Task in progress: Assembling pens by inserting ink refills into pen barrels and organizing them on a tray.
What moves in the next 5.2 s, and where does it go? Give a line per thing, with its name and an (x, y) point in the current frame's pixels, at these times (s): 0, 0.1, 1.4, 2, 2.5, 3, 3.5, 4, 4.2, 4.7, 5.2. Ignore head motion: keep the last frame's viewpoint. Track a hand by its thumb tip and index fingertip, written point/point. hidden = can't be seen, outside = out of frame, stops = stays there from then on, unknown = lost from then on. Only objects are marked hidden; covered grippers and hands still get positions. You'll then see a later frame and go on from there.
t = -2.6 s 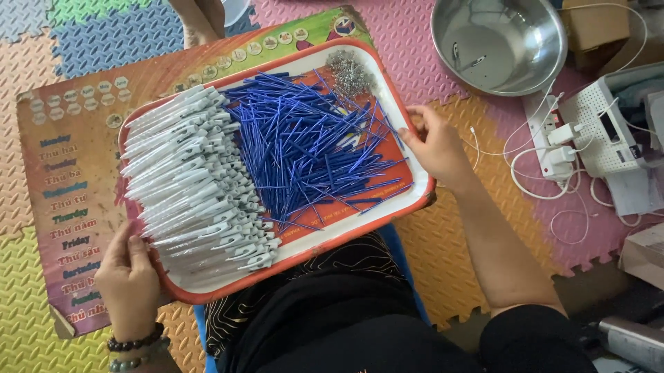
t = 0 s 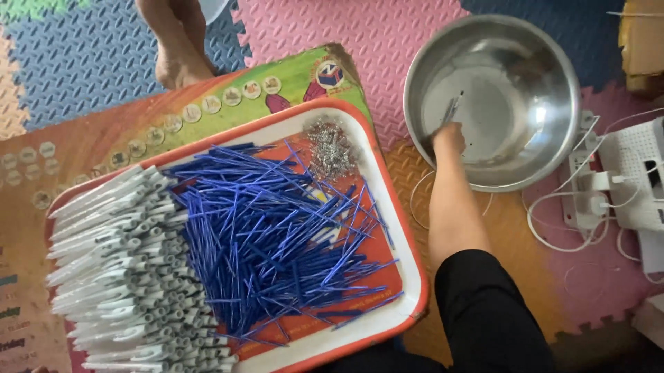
clear pen barrel with white clip: (448, 116) (443, 113) outside outside outside (275, 370) (278, 364) outside outside outside outside
clear pen barrel with white clip: (455, 108) (450, 110) outside outside outside outside outside outside outside hidden hidden
thin blue ink refill: hidden hidden hidden hidden hidden hidden (346, 303) (367, 331) outside outside outside
right hand: (439, 126)/(452, 127) (439, 132)/(445, 132) outside outside outside (295, 345)/(296, 337) (334, 331)/(340, 313) (332, 346)/(335, 335) outside outside outside

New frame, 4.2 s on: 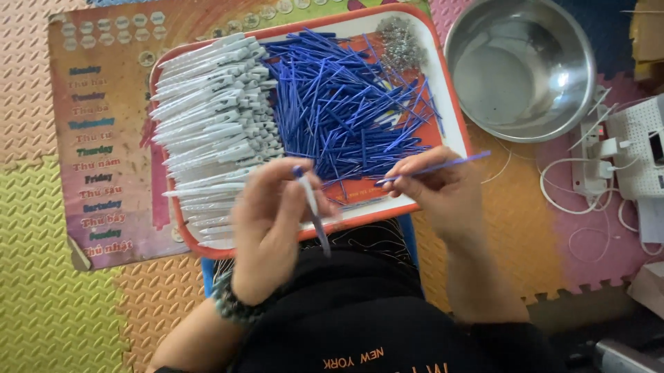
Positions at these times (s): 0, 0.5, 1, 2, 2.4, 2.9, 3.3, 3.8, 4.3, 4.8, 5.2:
clear pen barrel with white clip: (314, 212) (328, 225) (330, 222) (331, 220) (335, 224) (337, 230) (341, 234) (348, 245) (333, 273) (323, 270) (320, 262)
thin blue ink refill: (435, 168) (392, 205) (383, 216) (379, 190) hidden hidden hidden hidden hidden hidden hidden
thin blue ink refill: hidden hidden hidden hidden hidden hidden hidden hidden (367, 180) (367, 173) (396, 150)
blue pen plunger: (298, 172) (332, 174) hidden hidden hidden (353, 176) hidden hidden hidden hidden hidden
left hand: (305, 186)/(313, 165) (320, 211)/(336, 174) (328, 222)/(328, 174) (332, 218)/(323, 173) (333, 218)/(330, 176) (339, 228)/(350, 190) (341, 229)/(341, 180) (334, 224)/(349, 206) (334, 248)/(357, 217) (325, 240)/(343, 219) (325, 244)/(341, 200)
right hand: (395, 185)/(407, 170) (352, 214)/(363, 201) (335, 215)/(351, 211) (346, 195)/(354, 165) (366, 151)/(370, 126) (358, 168)/(353, 168) (372, 126)/(371, 104) (350, 186)/(324, 192) (388, 152)/(366, 138) (379, 160)/(360, 166) (407, 141)/(396, 137)

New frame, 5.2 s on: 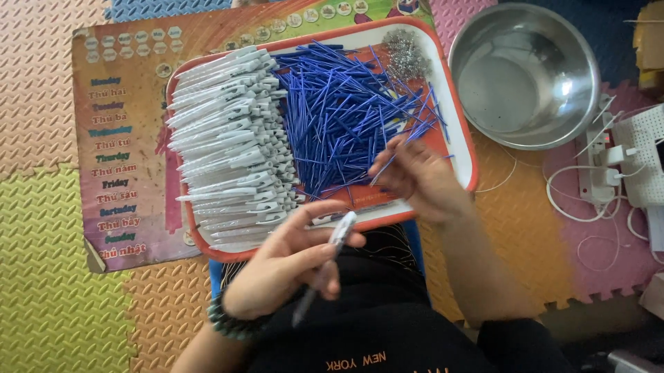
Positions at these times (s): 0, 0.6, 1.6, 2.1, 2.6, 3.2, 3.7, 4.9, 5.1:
clear pen barrel with white clip: (324, 268) (218, 174) hidden hidden hidden hidden hidden hidden hidden
clear pen barrel with white clip: (351, 211) (351, 211) (350, 187) (327, 218) (339, 226) (338, 226) (336, 225) (343, 233) (343, 235)
thin blue ink refill: (394, 156) (453, 47) (420, 131) (400, 181) (387, 191) (383, 207) (372, 235) hidden hidden
blue pen plunger: hidden hidden hidden hidden (337, 175) (333, 174) hidden (349, 181) (350, 183)
left hand: (328, 249)/(342, 206) (226, 181)/(232, 168) (291, 196)/(258, 161) (316, 200)/(311, 173) (338, 220)/(332, 175) (338, 219)/(329, 174) (337, 218)/(326, 177) (343, 227)/(341, 188) (344, 230)/(343, 190)
right hand: (404, 147)/(394, 144) (437, 48)/(434, 47) (364, 199)/(368, 192) (398, 178)/(371, 191) (356, 200)/(365, 194) (343, 206)/(354, 201) (340, 215)/(338, 212) (348, 170)/(351, 174) (346, 171)/(349, 176)

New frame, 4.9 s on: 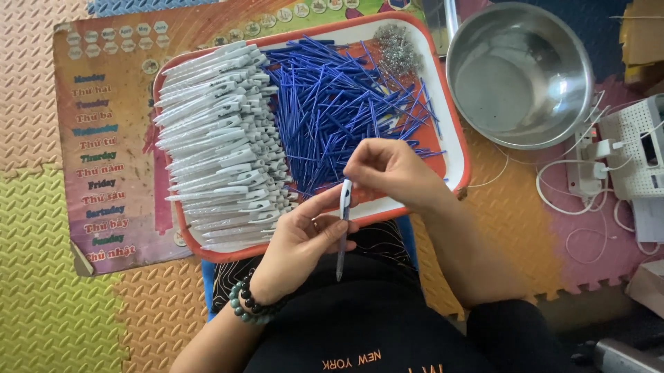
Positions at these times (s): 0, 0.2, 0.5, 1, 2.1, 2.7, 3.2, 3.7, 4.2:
orange and white tray of pen parts: (311, 137) (311, 137) (311, 137) (311, 137) (311, 137) (311, 137) (311, 137) (330, 164) (355, 165)
clear pen barrel with white clip: (343, 229) (343, 231) (343, 237) (342, 241) (312, 224) (217, 173) (212, 169) hidden hidden
thin blue ink refill: hidden hidden hidden hidden (409, 142) (445, 32) (403, 111) hidden hidden
blue pen plunger: (350, 177) (351, 179) (364, 158) hidden hidden hidden hidden hidden hidden
left hand: (343, 223)/(341, 184) (344, 226)/(343, 186) (345, 229)/(347, 188) (338, 221)/(345, 184) (305, 238)/(306, 188) (217, 183)/(225, 165) (212, 181)/(215, 163) (158, 201)/(153, 181) (160, 196)/(154, 172)
right hand: (349, 166)/(353, 170) (347, 166)/(350, 172) (373, 129)/(362, 134) (363, 153)/(341, 153) (418, 131)/(408, 134) (437, 30)/(432, 40) (388, 117)/(388, 108) (458, 126)/(458, 118) (467, 129)/(467, 134)

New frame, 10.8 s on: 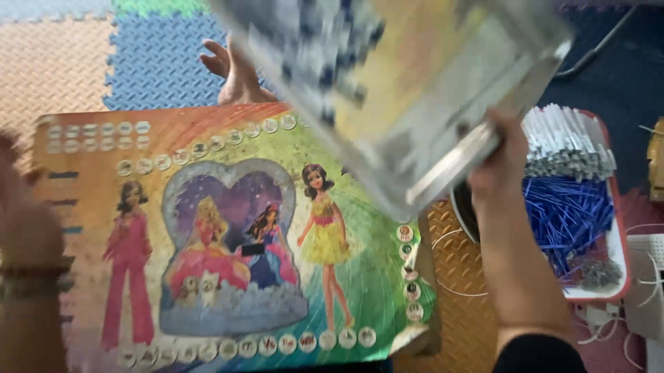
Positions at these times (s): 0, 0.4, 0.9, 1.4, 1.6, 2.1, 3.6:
rectangular steel tray: (399, 67) (272, 227) (297, 224) (276, 223) (271, 237) (266, 232) (264, 236)
pile of assembled blue and white pens: (311, 36) (215, 208) (251, 230) (236, 231) (253, 231) (260, 232) (260, 228)
assembled pen with white clip: hidden hidden (145, 260) (126, 269) (139, 264) (139, 264) (145, 219)
left hand: (28, 188)/(10, 141) (53, 218)/(79, 212) (133, 305)/(138, 300) (124, 297)/(117, 282) (135, 291)/(131, 276) (145, 285)/(137, 269) (141, 231)/(136, 222)
right hand: (496, 116)/(492, 100) (445, 233)/(432, 213) (447, 181)/(459, 165) (425, 151)/(445, 139) (263, 165)/(258, 139) (197, 217)/(184, 192) (401, 204)/(402, 188)

